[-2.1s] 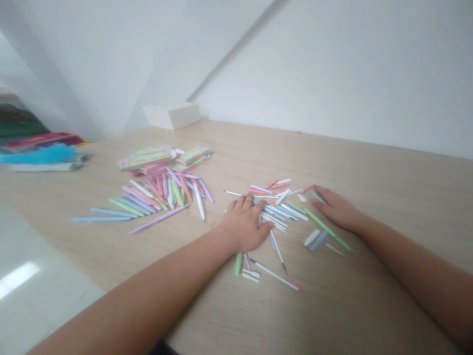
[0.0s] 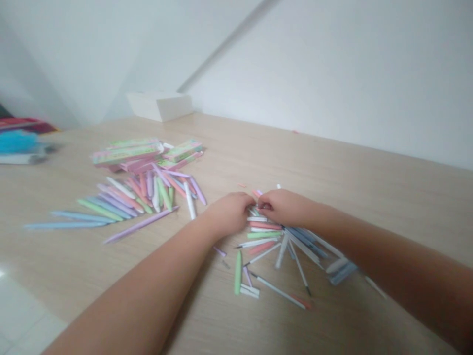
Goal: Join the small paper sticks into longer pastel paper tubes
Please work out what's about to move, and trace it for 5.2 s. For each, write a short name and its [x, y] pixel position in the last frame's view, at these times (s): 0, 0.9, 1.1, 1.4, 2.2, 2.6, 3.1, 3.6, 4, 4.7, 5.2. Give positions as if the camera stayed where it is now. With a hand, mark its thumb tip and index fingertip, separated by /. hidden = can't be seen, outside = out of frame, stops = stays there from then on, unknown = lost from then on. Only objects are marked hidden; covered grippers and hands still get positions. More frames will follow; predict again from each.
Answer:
left hand: [246, 210]/[256, 209] [261, 201]/[265, 200] [263, 202]/[266, 201] [267, 202]/[269, 203] [326, 237]/[317, 237] [331, 242]/[318, 241] [328, 242]/[316, 241] [328, 242]/[314, 241] [327, 241]/[314, 241] [340, 254]/[325, 255] [330, 261]/[337, 247]
right hand: [260, 210]/[263, 214] [334, 262]/[327, 259] [327, 260]/[320, 255] [327, 261]/[319, 256] [333, 260]/[327, 256] [335, 256]/[328, 254] [336, 254]/[329, 253] [336, 255]/[330, 254] [335, 255]/[328, 254] [331, 258]/[329, 256] [340, 253]/[331, 250]

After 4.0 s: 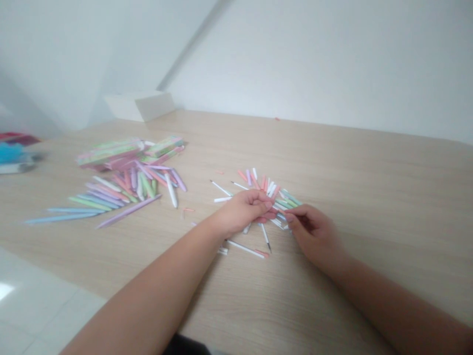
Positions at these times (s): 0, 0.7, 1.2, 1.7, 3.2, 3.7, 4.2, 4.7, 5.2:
white refill stick with dark tip: [246, 249] [246, 249] [246, 249] [246, 249] [254, 233] [255, 231] [255, 231] hidden hidden
short white tube: [222, 252] [222, 252] [222, 252] [222, 252] [222, 252] [224, 312] [239, 284] hidden hidden
left hand: [277, 204]/[271, 207] [283, 211]/[277, 216] [279, 218]/[288, 209] [255, 189]/[260, 186] [251, 197]/[259, 189] [251, 192]/[258, 184] [246, 189]/[254, 181] [246, 185]/[252, 179] [241, 181]/[246, 174]
right hand: [286, 215]/[284, 216] [282, 217]/[284, 217] [289, 213]/[286, 213] [287, 221]/[281, 218] [273, 234]/[269, 237] outside/[194, 325] [245, 280]/[241, 290] [239, 226]/[235, 224] [247, 224]/[247, 226]

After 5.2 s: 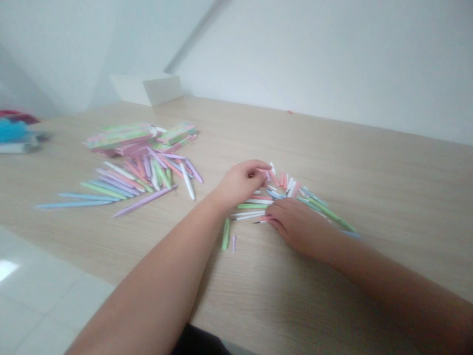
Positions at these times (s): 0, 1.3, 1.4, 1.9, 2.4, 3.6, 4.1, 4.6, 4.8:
pink pen barrel tube: hidden hidden hidden [333, 202] [323, 205] [314, 199] [316, 204] [324, 213] [328, 211]
left hand: [266, 175]/[271, 169] [267, 172]/[269, 167] [266, 173]/[270, 167] [310, 185]/[310, 178] [322, 189]/[316, 184] [314, 189]/[311, 178] [310, 198]/[310, 198] [305, 199]/[312, 206] [306, 202]/[314, 206]
right hand: [271, 221]/[269, 224] [275, 168]/[278, 168] [281, 168]/[283, 170] [340, 213]/[340, 214] [329, 212]/[329, 217] [336, 211]/[329, 208] [336, 226]/[322, 205] [336, 222]/[330, 214] [342, 219]/[336, 209]

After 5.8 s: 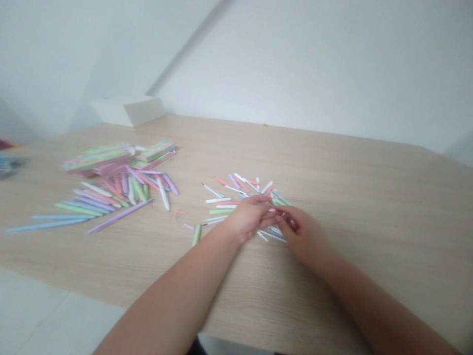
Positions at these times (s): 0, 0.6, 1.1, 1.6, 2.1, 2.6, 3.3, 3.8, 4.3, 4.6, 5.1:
pink pen barrel tube: [279, 212] [284, 212] [293, 213] [290, 216] [288, 215] [288, 216] [289, 215] [293, 212] stops
left hand: [274, 206]/[277, 200] [282, 207]/[280, 213] [244, 201]/[245, 202] [221, 181]/[223, 175] [210, 176]/[210, 178] [215, 169]/[217, 168] [272, 198]/[270, 197] [270, 203]/[273, 201] stops
right hand: [279, 219]/[273, 210] [283, 212]/[281, 215] [285, 210]/[283, 215] [281, 213]/[279, 219] [279, 212]/[278, 217] [278, 213]/[277, 219] [280, 213]/[279, 217] stops

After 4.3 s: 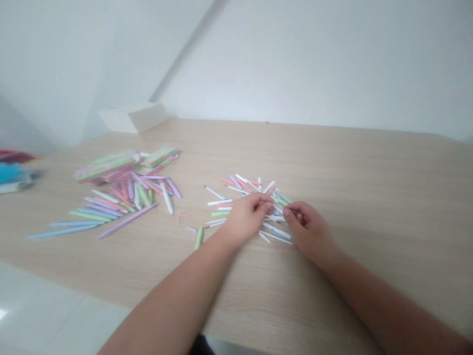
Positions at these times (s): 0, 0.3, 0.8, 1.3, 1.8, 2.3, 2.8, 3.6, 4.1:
pink pen barrel tube: [295, 212] [295, 213] [295, 213] [294, 213] [287, 211] [290, 218] [278, 200] [271, 199] [256, 187]
left hand: [271, 205]/[274, 203] [271, 204]/[274, 204] [272, 204]/[274, 204] [272, 206]/[277, 206] [276, 210]/[282, 212] [270, 202]/[272, 207] [260, 195]/[264, 199] [273, 196]/[268, 188] [259, 189]/[261, 177]
right hand: [284, 210]/[284, 215] [285, 211]/[284, 214] [284, 211]/[283, 215] [283, 211]/[282, 215] [282, 215]/[278, 207] [288, 204]/[287, 202] [292, 201]/[297, 202] [283, 209]/[284, 207] [281, 212]/[280, 207]

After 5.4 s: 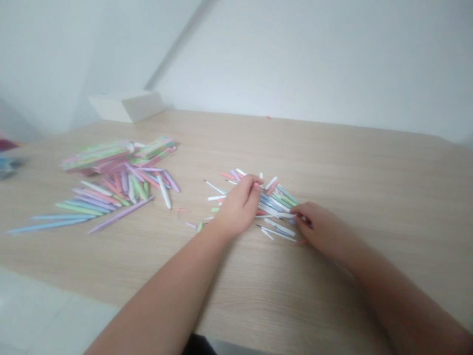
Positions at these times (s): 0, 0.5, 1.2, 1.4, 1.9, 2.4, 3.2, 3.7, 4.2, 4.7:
pink pen barrel tube: [258, 186] [262, 209] [263, 209] [260, 205] [262, 206] [260, 207] [261, 209] [264, 207] [268, 204] [285, 209]
thin white refill stick: [284, 215] [280, 214] [274, 210] [278, 208] [282, 209] [282, 209] [283, 210] [280, 213] [281, 214] [296, 216]
small orange pen clip: [302, 242] [302, 242] [307, 244] [309, 245] [315, 247] [314, 264] stops
left hand: [261, 185]/[266, 186] [262, 210]/[266, 213] [264, 209]/[263, 212] [264, 208]/[266, 201] [264, 207]/[265, 208] [265, 209]/[262, 210] [266, 211]/[261, 212] [278, 218]/[266, 217] [272, 201]/[263, 217] [276, 198]/[288, 232]
right hand: [296, 217]/[289, 215] [297, 222]/[290, 221] [281, 214]/[282, 218] [292, 209]/[292, 213] [298, 211]/[297, 213] [299, 212]/[298, 215] [302, 212]/[301, 214] [292, 215]/[292, 217] [293, 215]/[290, 220] [298, 215]/[291, 214]

